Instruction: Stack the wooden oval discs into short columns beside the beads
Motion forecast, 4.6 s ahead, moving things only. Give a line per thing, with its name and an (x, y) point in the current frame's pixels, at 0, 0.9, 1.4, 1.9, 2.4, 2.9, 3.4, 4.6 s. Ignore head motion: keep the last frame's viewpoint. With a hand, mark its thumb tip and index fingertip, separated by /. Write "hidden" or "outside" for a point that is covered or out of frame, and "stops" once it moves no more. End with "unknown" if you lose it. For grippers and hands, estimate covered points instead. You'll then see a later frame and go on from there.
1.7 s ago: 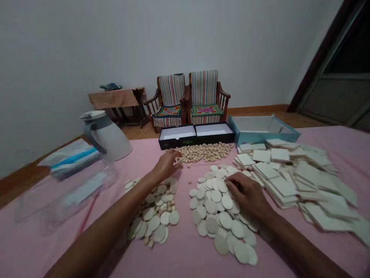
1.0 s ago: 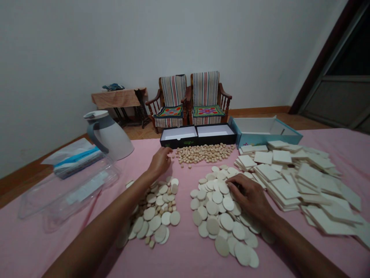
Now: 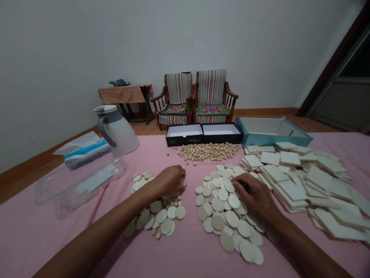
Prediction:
left hand: (183, 188)/(185, 182) (180, 181)/(184, 179) (192, 191)/(194, 188) (184, 162)/(187, 159) (176, 179)/(177, 174) (180, 181)/(181, 180) (182, 174)/(184, 174) (182, 162)/(184, 159)

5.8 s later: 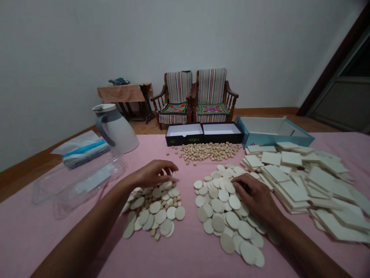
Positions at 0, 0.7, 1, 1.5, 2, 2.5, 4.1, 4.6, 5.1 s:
wooden oval disc: hidden (161, 173) (192, 205) (192, 205) (192, 205) (192, 205) (192, 205) hidden hidden
left hand: (171, 177)/(176, 171) (166, 176)/(169, 174) (175, 178)/(178, 177) (177, 164)/(180, 162) (174, 185)/(180, 186) (174, 174)/(176, 172) (180, 168)/(181, 166) (159, 144)/(158, 142) (162, 146)/(162, 146)

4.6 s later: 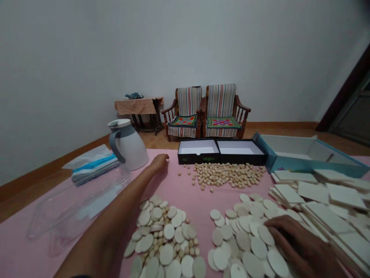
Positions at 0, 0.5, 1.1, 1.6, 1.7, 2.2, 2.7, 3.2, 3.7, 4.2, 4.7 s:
left hand: (171, 161)/(170, 158) (174, 164)/(174, 163) (197, 170)/(198, 168) (184, 205)/(186, 202) (178, 218)/(183, 210) (178, 220)/(180, 219) (205, 240)/(210, 230) (203, 234)/(207, 222) (198, 245)/(205, 245) (194, 192)/(200, 188) (189, 220)/(194, 225)

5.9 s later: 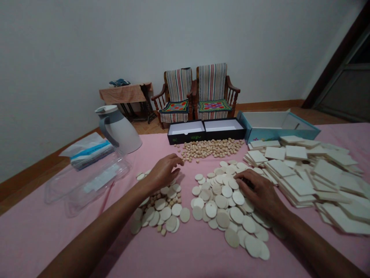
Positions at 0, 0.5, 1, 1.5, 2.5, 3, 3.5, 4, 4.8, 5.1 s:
wooden oval disc: hidden hidden hidden hidden hidden hidden (175, 194) (186, 154) stops
left hand: (177, 172)/(184, 170) (180, 191)/(180, 195) (178, 191)/(180, 187) (189, 188)/(190, 179) (173, 174)/(174, 171) (178, 181)/(181, 175) (174, 200)/(179, 198) (174, 167)/(180, 163) (177, 181)/(181, 176) (177, 179)/(179, 178)

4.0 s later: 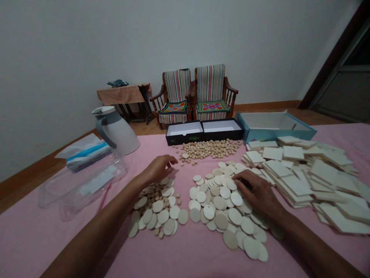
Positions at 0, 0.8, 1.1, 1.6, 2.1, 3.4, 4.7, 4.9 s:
mixed pile of wooden discs and beads: (158, 207) (158, 207) (158, 207) (158, 207) (158, 207) (158, 207) (149, 204) (149, 202)
pile of wooden oval discs: (228, 206) (228, 206) (228, 206) (228, 206) (228, 206) (228, 206) (236, 201) (236, 200)
left hand: (172, 168)/(178, 165) (175, 182)/(180, 177) (175, 181)/(177, 179) (185, 182)/(187, 177) (180, 204)/(185, 200) (185, 156)/(185, 158) (188, 227)/(185, 215) (185, 218)/(183, 212)
right hand: (238, 182)/(234, 182) (238, 182)/(234, 182) (238, 182)/(234, 182) (238, 182)/(234, 182) (238, 182)/(234, 182) (238, 182)/(234, 182) (194, 224)/(189, 206) (191, 212)/(188, 202)

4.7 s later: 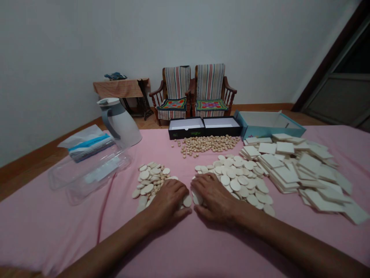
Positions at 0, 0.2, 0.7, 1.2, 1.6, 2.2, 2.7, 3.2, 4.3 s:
mixed pile of wooden discs and beads: (156, 188) (155, 187) (157, 189) (160, 192) (160, 193) (162, 192) (164, 189) (167, 188) (171, 188)
left hand: (192, 208)/(189, 199) (189, 201)/(187, 196) (183, 188)/(182, 182) (146, 163)/(148, 160) (155, 167)/(155, 163) (167, 162)/(170, 160) (168, 158)/(173, 157) (167, 213)/(162, 179) (175, 161)/(180, 159)
right hand: (197, 205)/(192, 191) (193, 197)/(190, 189) (214, 186)/(209, 184) (191, 212)/(187, 181) (162, 232)/(168, 187) (168, 214)/(171, 181) (177, 203)/(177, 179) (175, 215)/(176, 182) (186, 192)/(184, 175)

